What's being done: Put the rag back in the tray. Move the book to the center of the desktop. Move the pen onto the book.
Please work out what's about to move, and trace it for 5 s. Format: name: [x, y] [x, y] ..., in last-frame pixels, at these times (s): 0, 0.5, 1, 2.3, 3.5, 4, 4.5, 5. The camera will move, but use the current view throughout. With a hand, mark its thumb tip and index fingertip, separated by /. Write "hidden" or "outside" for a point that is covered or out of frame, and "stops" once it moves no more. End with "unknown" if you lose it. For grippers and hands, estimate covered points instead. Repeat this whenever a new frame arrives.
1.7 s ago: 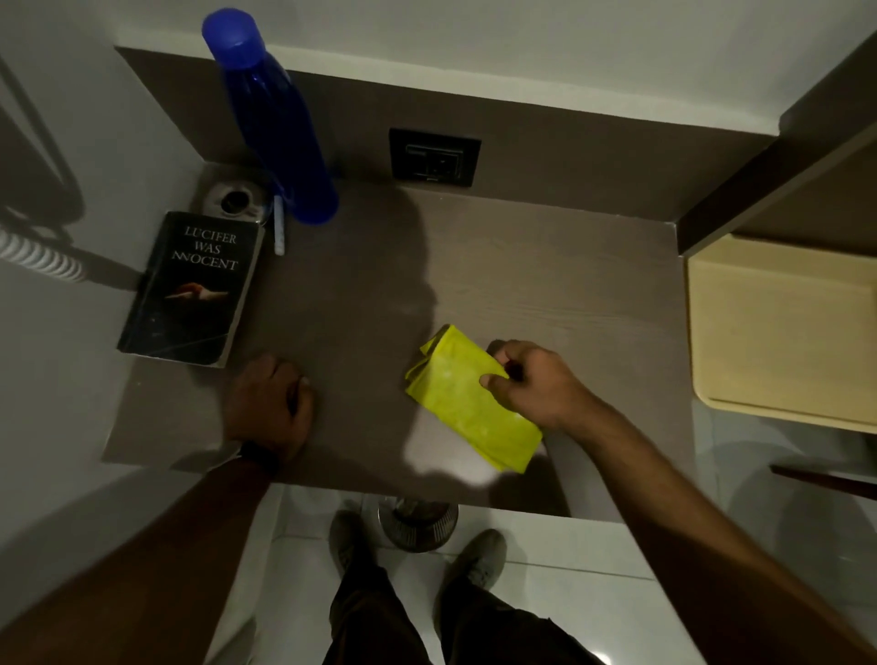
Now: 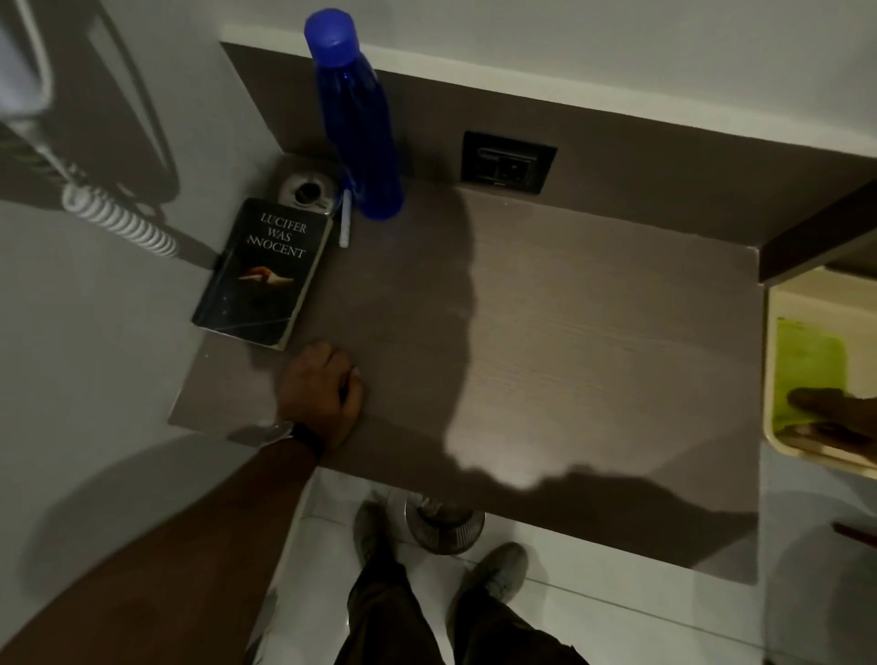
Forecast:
black paperback book: [263, 271] [263, 271] [263, 271] [322, 276] [493, 391] stops
white pen with blue cap: [345, 214] [345, 214] [345, 214] [345, 214] [345, 214] [345, 214] [352, 215] [419, 286]

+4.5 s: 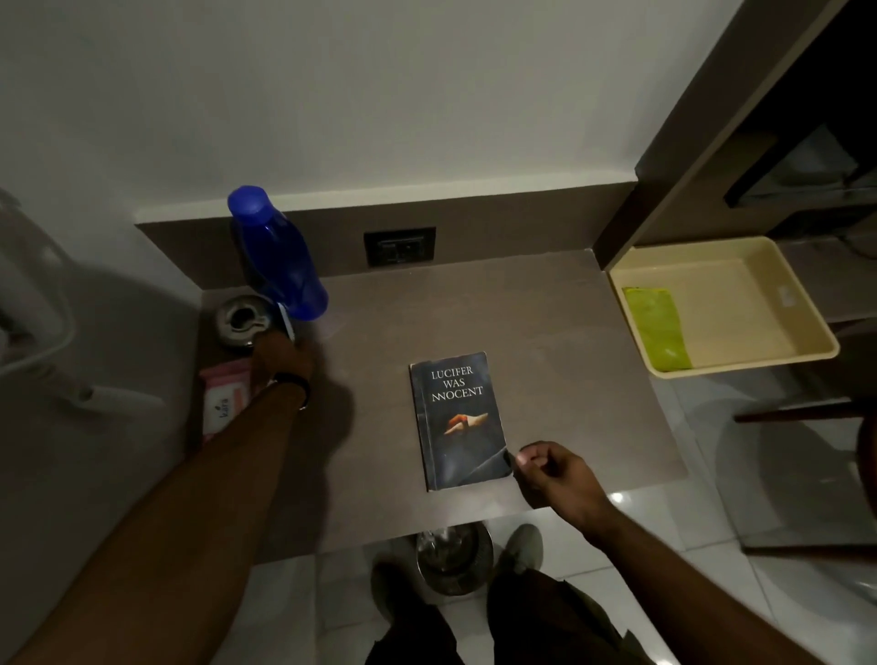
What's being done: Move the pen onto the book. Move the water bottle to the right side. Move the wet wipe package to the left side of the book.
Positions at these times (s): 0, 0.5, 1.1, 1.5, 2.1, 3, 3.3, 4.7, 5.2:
white pen with blue cap: [286, 322] [369, 359] [448, 349] [441, 344] stops
blue water bottle: [278, 256] [278, 256] [278, 256] [278, 256] [286, 258] [557, 252] [570, 249] stops
pink wet wipe package: [226, 403] [226, 403] [226, 403] [226, 403] [226, 403] [226, 403] [226, 403] [366, 437] [365, 443]
left hand: [299, 340]/[283, 345] [350, 390]/[349, 396] [418, 346]/[420, 344] [401, 337]/[374, 307] [315, 264]/[261, 242] [584, 268]/[554, 227] [600, 268]/[570, 225] [397, 462]/[346, 424] [386, 429]/[347, 436]
right hand: [520, 462]/[524, 464] [498, 465]/[518, 469] [498, 463]/[510, 462] [497, 467]/[510, 462] [496, 480]/[513, 466] [497, 477]/[512, 463] [498, 479]/[514, 467] [488, 487]/[515, 472] [486, 492]/[515, 473]

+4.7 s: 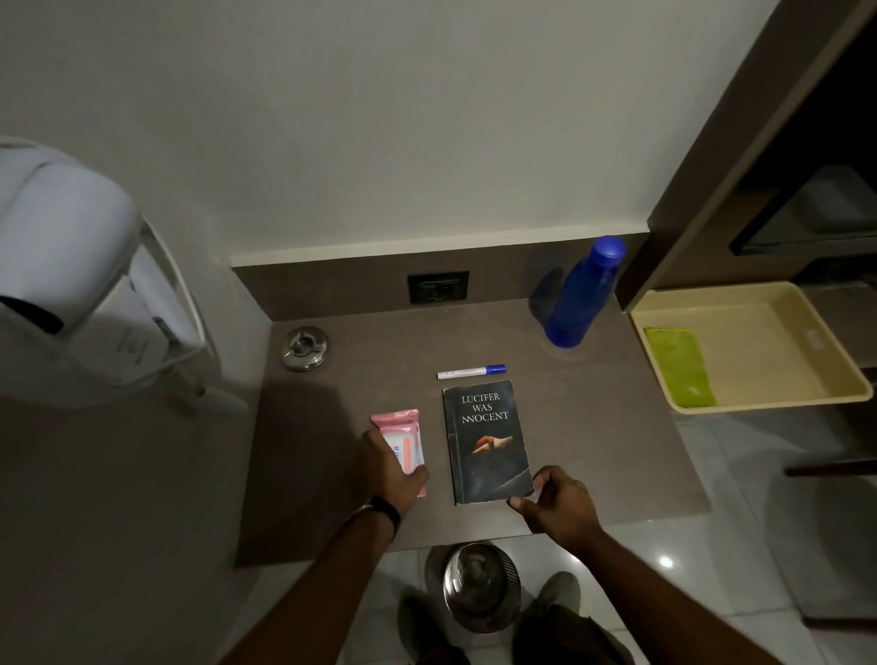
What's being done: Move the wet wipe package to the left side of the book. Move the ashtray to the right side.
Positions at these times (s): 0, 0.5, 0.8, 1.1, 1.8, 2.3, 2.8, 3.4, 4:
blue water bottle: [584, 293] [584, 293] [584, 293] [584, 293] [584, 293] [584, 293] [586, 289] [508, 291] [464, 304]
round metal ashtray: [304, 348] [304, 348] [304, 348] [304, 348] [338, 347] [554, 369] [623, 369] [595, 321] [564, 320]
left hand: [428, 473]/[386, 438] [420, 443]/[386, 448] [343, 382]/[316, 370] [318, 378]/[287, 345] [352, 356]/[339, 339] [556, 391]/[558, 370] [613, 327]/[578, 277] [534, 302]/[509, 265] [488, 317]/[465, 276]
right hand: [511, 503]/[536, 491] [508, 506]/[536, 492] [509, 501]/[535, 490] [509, 502]/[535, 491] [505, 501]/[533, 490] [579, 397]/[578, 405] [642, 365]/[640, 370] [613, 315]/[613, 326] [583, 309]/[587, 323]

